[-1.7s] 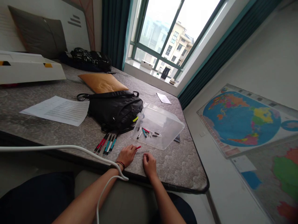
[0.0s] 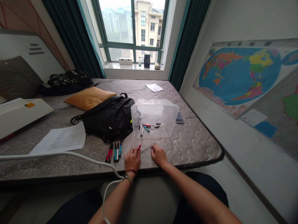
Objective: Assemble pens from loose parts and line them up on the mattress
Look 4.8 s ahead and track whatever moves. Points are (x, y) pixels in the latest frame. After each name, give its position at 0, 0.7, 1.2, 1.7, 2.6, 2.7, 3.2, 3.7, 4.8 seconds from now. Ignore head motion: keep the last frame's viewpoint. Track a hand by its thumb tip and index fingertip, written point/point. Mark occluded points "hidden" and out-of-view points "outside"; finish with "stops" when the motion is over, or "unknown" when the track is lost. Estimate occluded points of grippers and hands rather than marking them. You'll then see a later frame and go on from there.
black pen grip: (157, 127) (157, 127) (157, 127) (157, 127) (157, 127) (157, 127) (157, 127) (157, 127) (146, 136)
right hand: (153, 151)/(151, 150) (153, 131)/(153, 129) (150, 130)/(151, 131) (147, 139)/(146, 138) (144, 139)/(143, 138) (144, 139)/(142, 138) (150, 135)/(149, 134) (157, 127)/(155, 127) (146, 137)/(146, 134)

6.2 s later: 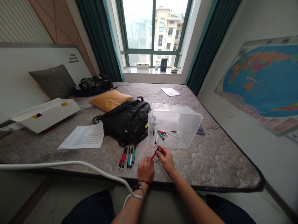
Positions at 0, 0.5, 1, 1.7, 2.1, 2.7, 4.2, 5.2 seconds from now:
black pen grip: (157, 150) (160, 154) (162, 156) (162, 155) (163, 156) (162, 155) (161, 153) (163, 157)
right hand: (157, 152)/(156, 147) (160, 154)/(161, 152) (161, 155)/(161, 152) stops

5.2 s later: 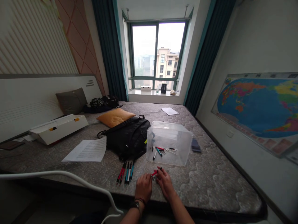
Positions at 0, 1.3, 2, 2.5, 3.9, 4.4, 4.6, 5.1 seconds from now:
red pen barrel: (154, 174) (153, 177) (144, 174) (144, 174) (144, 177) (144, 178) (145, 180) (146, 181)
black pen grip: (159, 170) (157, 171) (149, 168) (148, 169) (149, 172) (150, 174) (151, 176) (152, 177)
silver pen tip: hidden hidden hidden hidden (151, 169) (152, 170) (154, 173) (155, 175)
left hand: (150, 177)/(152, 176) (153, 181)/(153, 177) (146, 172)/(149, 170) (146, 172)/(149, 170) (147, 176)/(151, 172) (149, 178)/(154, 178) (149, 180)/(154, 178) (149, 181)/(154, 178)
right hand: (159, 170)/(158, 167) (156, 171)/(157, 171) (167, 151)/(166, 150) (164, 152)/(164, 151) (152, 169)/(152, 170) (153, 171)/(153, 173) (153, 172)/(156, 177) (157, 177)/(155, 176)

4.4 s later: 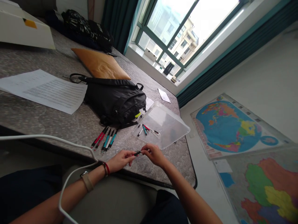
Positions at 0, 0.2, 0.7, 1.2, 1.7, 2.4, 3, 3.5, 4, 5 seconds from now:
red pen barrel: (130, 156) (130, 158) (130, 158) (131, 160) (132, 163) (132, 164) (132, 167) (131, 167) (131, 168) (133, 147)
black pen grip: (137, 153) (137, 156) (138, 156) (138, 160) (139, 162) (138, 165) (138, 169) (137, 168) (137, 169) (125, 141)
silver pen tip: (142, 151) (142, 154) (142, 155) (142, 160) (144, 162) (142, 166) (141, 171) (140, 168) (140, 170) (121, 137)
left hand: (136, 158)/(139, 157) (136, 159)/(139, 157) (136, 160)/(138, 157) (136, 163)/(139, 160) (136, 165)/(140, 163) (134, 166)/(138, 165) (134, 170)/(138, 170) (135, 169)/(134, 174) (134, 171)/(136, 172) (130, 144)/(131, 142)
right hand: (143, 153)/(142, 154) (142, 153)/(142, 158) (144, 158)/(142, 156) (144, 158)/(143, 164) (145, 163)/(143, 161) (143, 165)/(143, 174) (142, 174)/(145, 178) (142, 170)/(141, 170) (141, 170)/(141, 176) (146, 155)/(144, 160)

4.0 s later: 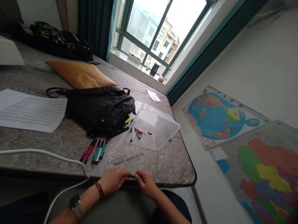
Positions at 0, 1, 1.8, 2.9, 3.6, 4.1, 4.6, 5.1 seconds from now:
red pen barrel: (125, 176) (125, 154) (127, 155) (126, 153) stops
black pen grip: (132, 176) (115, 149) stops
silver pen tip: (136, 177) (110, 146) (112, 150) stops
left hand: (129, 179)/(131, 179) (121, 151)/(122, 149) (124, 153)/(123, 152) (123, 151)/(122, 150) stops
right hand: (136, 176)/(137, 182) (140, 159)/(139, 164) (138, 161)/(136, 161) (136, 139)/(135, 141) (146, 130)/(145, 130) (153, 135)/(152, 135) (152, 135)/(151, 136) (150, 134)/(150, 135)

